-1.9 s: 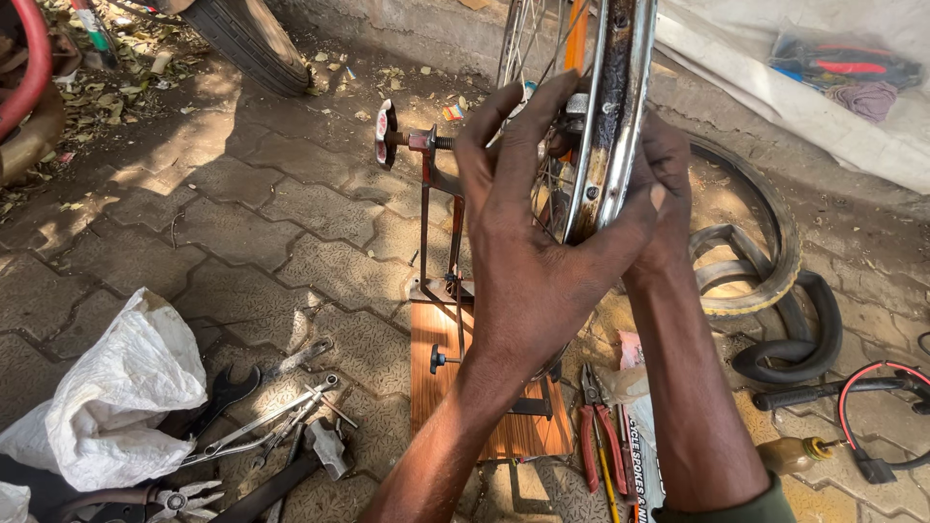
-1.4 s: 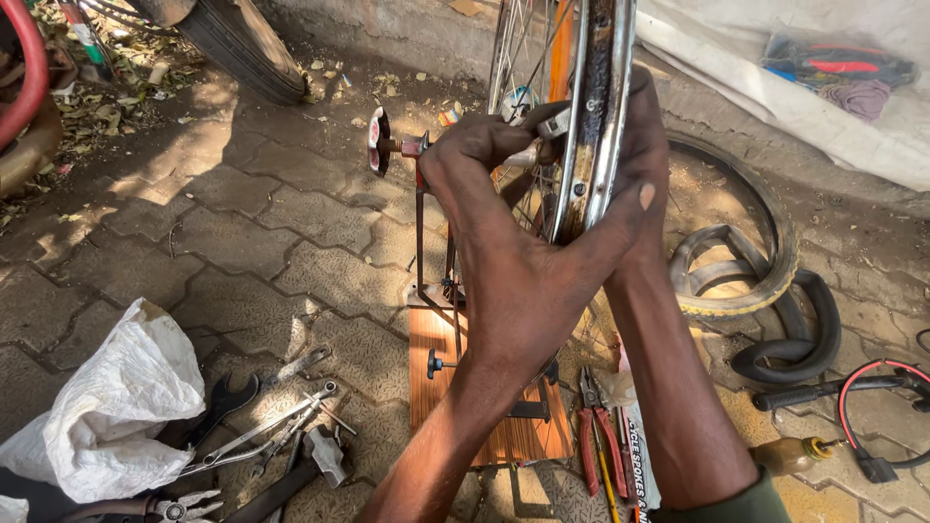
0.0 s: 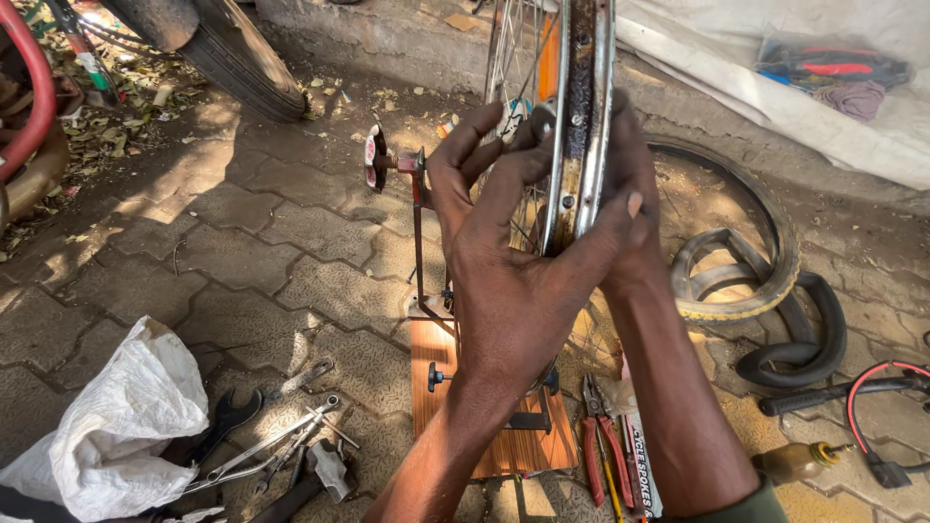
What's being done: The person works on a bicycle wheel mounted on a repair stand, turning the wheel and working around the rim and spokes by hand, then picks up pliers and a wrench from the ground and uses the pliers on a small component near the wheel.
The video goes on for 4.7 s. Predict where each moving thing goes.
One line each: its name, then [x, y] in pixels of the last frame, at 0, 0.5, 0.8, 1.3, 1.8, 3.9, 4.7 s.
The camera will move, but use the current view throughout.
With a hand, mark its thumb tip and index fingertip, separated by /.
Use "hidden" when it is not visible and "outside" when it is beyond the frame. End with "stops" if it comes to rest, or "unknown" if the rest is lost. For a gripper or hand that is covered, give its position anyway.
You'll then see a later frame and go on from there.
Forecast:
bicycle wheel with chrome rim: [557, 182] [557, 181] [564, 186] [561, 195] [561, 199] [504, 193] [443, 173]
small metal spoke wrench: [543, 122] [549, 119] [549, 129] [548, 122] hidden hidden [544, 53]
left hand: [618, 219]/[562, 158] [618, 211]/[530, 118] [625, 215]/[550, 158] [623, 214]/[532, 116] [628, 216]/[594, 167] [497, 97]/[502, 57] [509, 178]/[430, 35]
right hand: [594, 126]/[555, 105] [592, 130]/[559, 117] [618, 113]/[571, 100] [568, 153]/[545, 131] [607, 147]/[585, 109] unknown

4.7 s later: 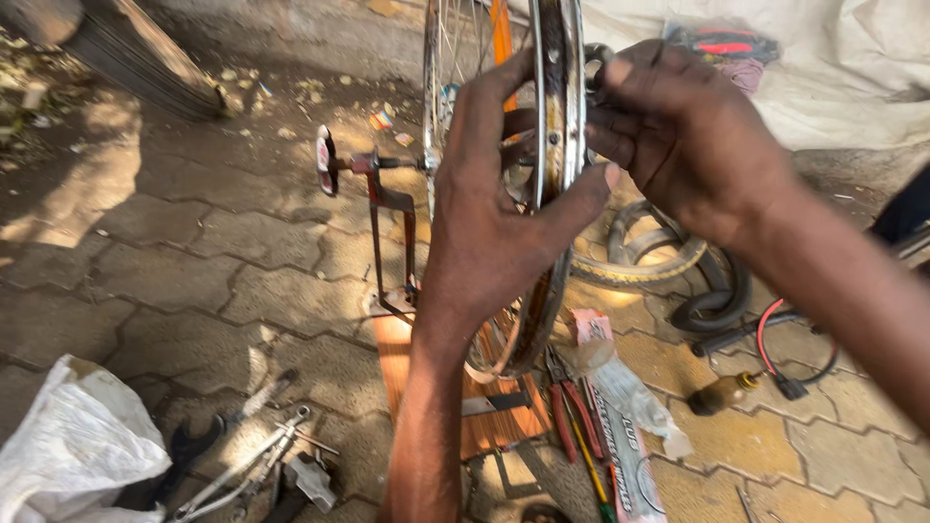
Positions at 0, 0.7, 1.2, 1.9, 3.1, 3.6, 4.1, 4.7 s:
bicycle wheel with chrome rim: [523, 174] [608, 119] [599, 159] [614, 150] [586, 164] [592, 172] [604, 140] [591, 140]
left hand: [609, 178]/[536, 66] [681, 136]/outside [678, 149]/[657, 26] [700, 152]/[628, 10] [664, 132]/[603, 48] [658, 133]/[602, 44] [671, 114]/[586, 5] [673, 116]/[574, 4]
right hand: [617, 80]/[611, 74] [650, 79]/[646, 25] [615, 103]/[607, 72] [628, 75]/[600, 58] [623, 68]/[595, 43] [612, 104]/[598, 56] [643, 88]/[608, 26] [640, 83]/[607, 31]

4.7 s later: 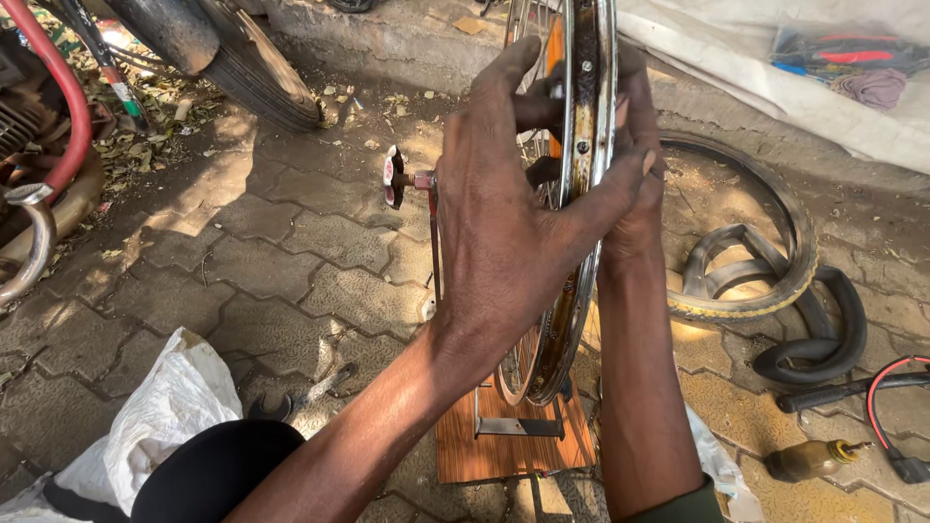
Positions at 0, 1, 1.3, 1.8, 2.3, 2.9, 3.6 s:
left hand: [638, 172]/[516, 46] [634, 166]/[505, 38] [634, 176]/[525, 55] [631, 166]/[502, 36] [634, 165]/[503, 35] [635, 169]/[510, 37] [637, 165]/[540, 66]
right hand: [627, 124]/[609, 60] [627, 85]/[609, 49] [623, 101]/[578, 70] [611, 88]/[584, 80] [633, 95]/[601, 66] [638, 94]/[605, 71] [639, 96]/[597, 86]

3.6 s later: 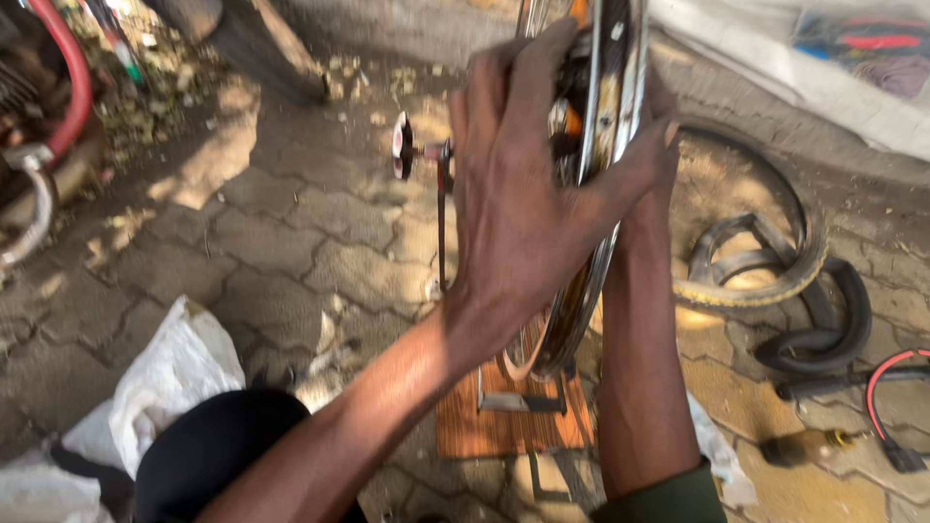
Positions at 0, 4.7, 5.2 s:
bicycle wheel with chrome rim: [578, 167] [565, 240] [567, 231]
left hand: [661, 140]/[567, 32] [571, 130]/[576, 150] [572, 119]/[584, 116]

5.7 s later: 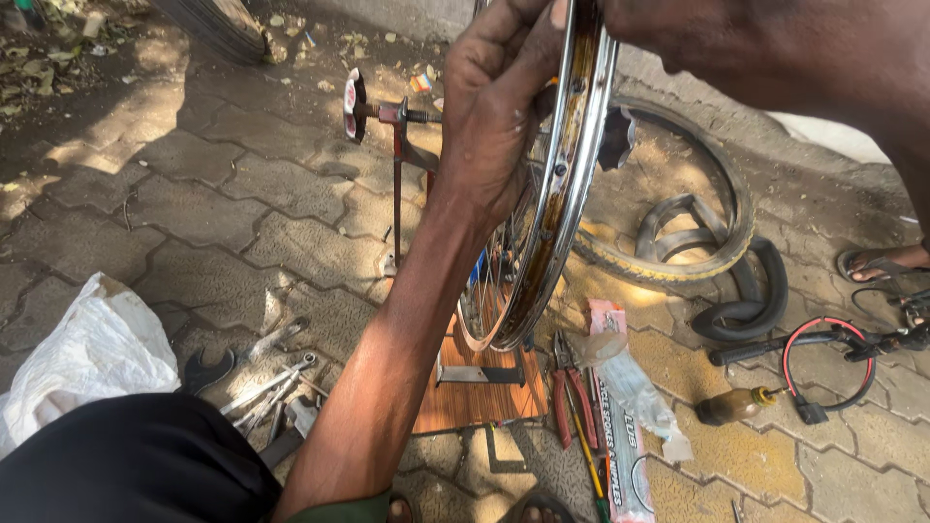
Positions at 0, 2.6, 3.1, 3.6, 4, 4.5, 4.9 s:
bicycle wheel with chrome rim: [541, 160] [531, 128] [527, 133] [524, 137] [527, 145] [526, 135] [524, 123]
left hand: [560, 27]/[577, 22] [548, 6]/[569, 1] [546, 4]/[566, 12] [539, 6]/[560, 13] [542, 13]/[562, 7] [542, 7]/[562, 6] [535, 2]/[560, 6]

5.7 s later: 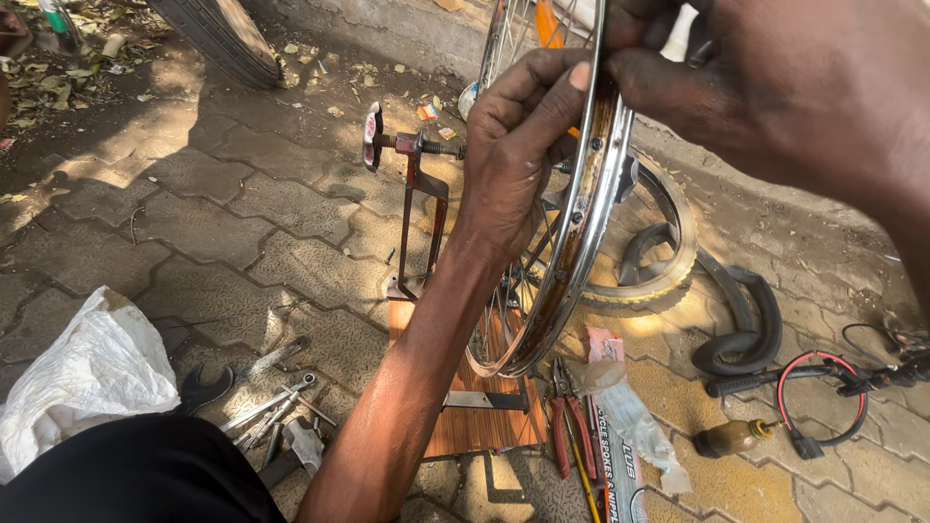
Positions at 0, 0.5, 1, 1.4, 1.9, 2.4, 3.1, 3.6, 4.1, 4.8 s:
bicycle wheel with chrome rim: [554, 182] [550, 187] [551, 189] [547, 194] [548, 198] [547, 201] [544, 207] stops
small metal spoke wrench: [700, 46] [714, 46] [693, 53] [706, 59] [704, 71] [701, 82] hidden hidden [703, 78] [694, 83]
left hand: [581, 79]/[598, 81] [577, 80]/[593, 77] [578, 82]/[596, 79] [574, 87]/[590, 81] [574, 92]/[590, 88] [572, 95]/[588, 93] [570, 101]/[586, 99] stops
right hand: [627, 73]/[638, 50] [596, 76]/[610, 42] [609, 80]/[626, 49] [605, 95]/[613, 54] [615, 83]/[633, 55] [606, 105]/[613, 76] [609, 106]/[616, 81] unknown

